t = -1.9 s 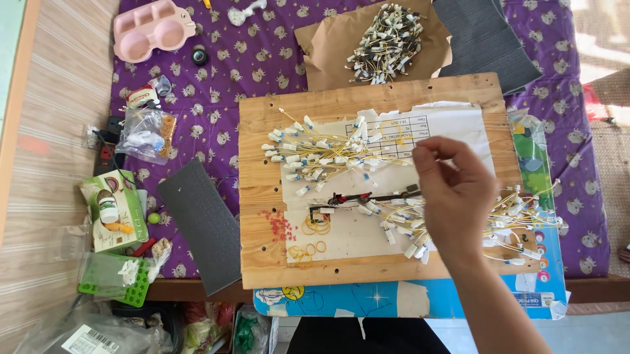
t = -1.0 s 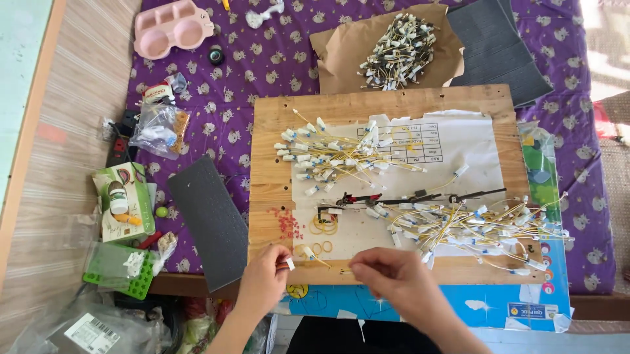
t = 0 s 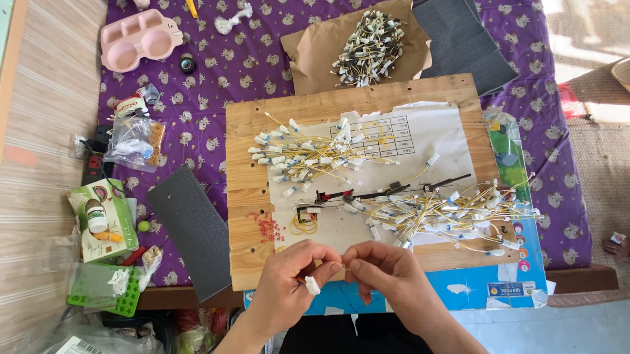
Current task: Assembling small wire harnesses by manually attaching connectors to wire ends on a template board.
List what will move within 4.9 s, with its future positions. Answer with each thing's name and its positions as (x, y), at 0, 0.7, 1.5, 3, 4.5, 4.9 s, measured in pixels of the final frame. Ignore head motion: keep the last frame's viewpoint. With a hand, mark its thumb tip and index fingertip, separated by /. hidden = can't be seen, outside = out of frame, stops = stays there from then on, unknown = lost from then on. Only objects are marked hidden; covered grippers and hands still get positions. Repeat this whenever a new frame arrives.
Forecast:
white connector with short red, orange and black leads: (310, 285) (307, 283) (325, 302) (268, 228) (300, 288) (321, 280)
yellow wire with white plugs: (343, 266) (346, 268) (305, 257) (445, 210) hidden hidden
yellow wire with white plugs: hidden hidden hidden hidden (323, 260) (351, 273)
left hand: (337, 263)/(336, 268) (340, 266)/(344, 259) (339, 269)/(348, 260) (278, 237)/(279, 229) (285, 279)/(314, 268) (349, 263)/(350, 271)
right hand: (351, 263)/(342, 264) (352, 260)/(345, 265) (350, 260)/(344, 272) (460, 210)/(455, 206) (331, 265)/(327, 269) (352, 263)/(344, 283)

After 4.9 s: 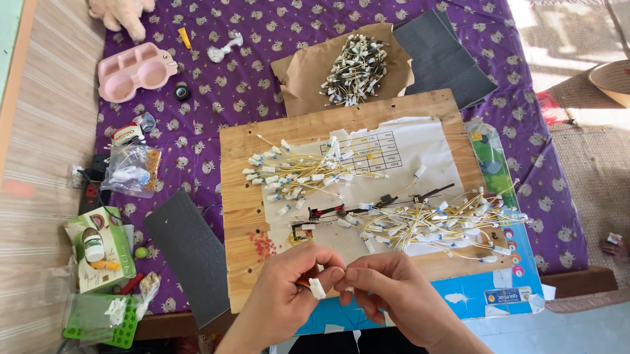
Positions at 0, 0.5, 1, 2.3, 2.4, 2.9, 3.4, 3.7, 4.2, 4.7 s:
white connector with short red, orange and black leads: (315, 288) (309, 268) (315, 286) (340, 282) (344, 281) (344, 261) (239, 238) (248, 231) (226, 232) (239, 233)
yellow wire with white plugs: (344, 280) (343, 284) (348, 278) (351, 273) (351, 276) (378, 241) hidden hidden hidden hidden
yellow wire with white plugs: hidden hidden hidden hidden hidden hidden hidden hidden (319, 187) (336, 177)
left hand: (340, 270)/(342, 278) (340, 270)/(345, 269) (343, 275)/(345, 274) (335, 280)/(357, 261) (341, 280)/(355, 262) (348, 263)/(349, 248) (248, 241)/(242, 239) (249, 234)/(248, 228) (243, 237)/(245, 234) (257, 233)/(267, 234)
right hand: (345, 272)/(339, 292) (345, 268)/(337, 293) (354, 274)/(358, 256) (354, 278)/(351, 287) (353, 281)/(347, 289) (409, 244)/(401, 240) (341, 182)/(337, 182) (343, 197)/(339, 196) (339, 199)/(338, 197) (339, 176)/(337, 176)

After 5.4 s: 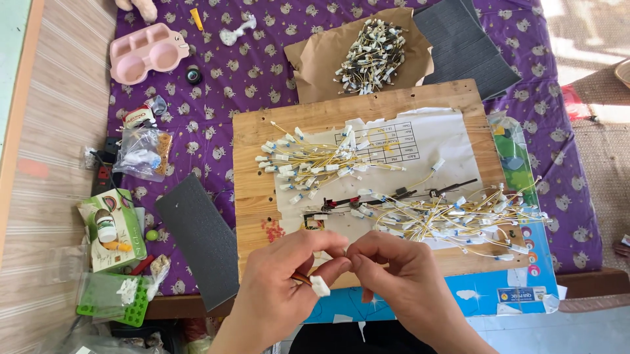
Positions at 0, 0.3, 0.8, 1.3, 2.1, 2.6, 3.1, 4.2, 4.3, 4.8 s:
white connector with short red, orange and black leads: (318, 285) (321, 298) (322, 298) (327, 312) (357, 284) (393, 233) (245, 226) (242, 213) (249, 217) (312, 272)
yellow wire with white plugs: (345, 254) (325, 248) (324, 253) (317, 247) (336, 257) hidden hidden hidden hidden hidden
yellow wire with white plugs: hidden hidden hidden hidden hidden hidden (378, 167) (356, 215) (350, 246) (334, 273)
left hand: (345, 261)/(345, 249) (344, 271)/(353, 259) (354, 272)/(358, 267) (358, 276)/(363, 268) (357, 285)/(367, 263) (398, 237)/(402, 227) (252, 232)/(247, 227) (247, 216)/(247, 210) (262, 218)/(269, 217) (330, 262)/(340, 258)
right hand: (354, 262)/(348, 271) (355, 262)/(350, 285) (368, 272)/(371, 235) (369, 274)/(355, 285) (364, 282)/(351, 282) (419, 146)/(411, 140) (401, 169)/(400, 170) (402, 219)/(396, 204) (367, 250)/(358, 237) (341, 257)/(340, 268)

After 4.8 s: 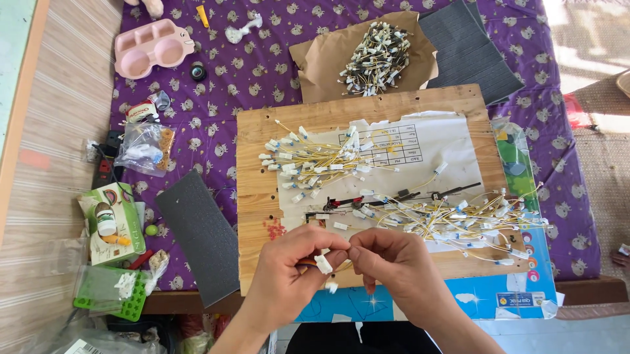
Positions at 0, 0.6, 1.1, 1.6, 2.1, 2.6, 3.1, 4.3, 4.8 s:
white connector with short red, orange and black leads: (322, 264) (331, 280) (329, 286) (328, 277) (335, 286) (333, 261) (353, 261) (261, 223) (249, 212)
yellow wire with white plugs: (343, 265) (354, 252) (342, 256) (353, 258) (357, 254) (353, 249) (359, 259) hidden hidden
yellow wire with white plugs: hidden hidden hidden hidden hidden hidden hidden (387, 157) (474, 157)
left hand: (340, 254)/(350, 250) (342, 255)/(349, 255) (352, 255)/(355, 253) (317, 264)/(352, 251) (333, 258)/(354, 249) (366, 285)/(365, 244) (353, 262)/(359, 246) (262, 227)/(262, 217) (252, 214)/(253, 209)
right hand: (349, 250)/(347, 261) (362, 255)/(364, 228) (365, 255)/(366, 243) (362, 259)/(370, 242) (362, 254)/(353, 260) (370, 245)/(360, 253) (361, 258)/(346, 260) (396, 163)/(403, 161) (490, 128)/(479, 106)

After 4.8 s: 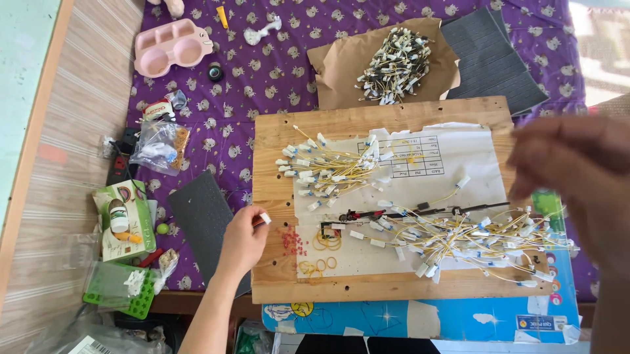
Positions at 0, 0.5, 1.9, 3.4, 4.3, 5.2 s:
white connector with short red, orange and black leads: (263, 219) (357, 302) (356, 329) (341, 258) (294, 222) (297, 227)
yellow wire with white plugs: (512, 182) (370, 270) (385, 283) hidden hidden hidden
yellow wire with white plugs: hidden hidden hidden (357, 164) (374, 238) (319, 294)
left hand: (267, 222)/(267, 216) (351, 274)/(373, 275) (388, 291)/(391, 283) (360, 275)/(353, 249) (296, 228)/(286, 228) (312, 232)/(314, 233)
right hand: (532, 153)/(520, 128) (374, 267)/(366, 274) (389, 279)/(379, 291) (365, 161)/(364, 155) (414, 246)/(407, 226) (344, 274)/(337, 272)

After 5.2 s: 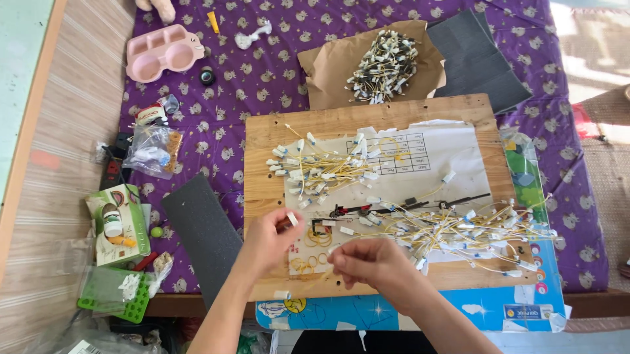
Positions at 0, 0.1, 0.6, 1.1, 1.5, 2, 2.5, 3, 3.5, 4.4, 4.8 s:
white connector with short red, orange and black leads: (290, 220) (305, 253) (328, 282) (322, 286) (323, 291) (323, 284) (352, 277) (286, 182) (284, 189) (264, 223) (274, 230)
yellow wire with white plugs: (313, 282) (316, 269) (330, 258) (321, 247) (314, 249) (316, 250) (336, 253) (422, 245) hidden hidden hidden
yellow wire with white plugs: hidden hidden hidden hidden hidden hidden hidden hidden hidden (331, 252) (314, 276)
left hand: (305, 224)/(307, 226) (325, 246)/(324, 251) (334, 261)/(343, 248) (343, 263)/(348, 254) (330, 266)/(347, 259) (355, 302)/(359, 260) (351, 279)/(361, 258) (306, 191)/(302, 188) (310, 192)/(311, 199) (271, 223)/(265, 228) (296, 231)/(300, 233)
right hand: (336, 262)/(330, 261) (332, 251)/(325, 256) (346, 251)/(339, 257) (355, 257)/(346, 271) (350, 259)/(344, 272) (357, 262)/(350, 275) (361, 268)/(355, 276) (452, 249)/(442, 249) (416, 239)/(408, 233) (360, 264)/(353, 252) (332, 261)/(323, 262)

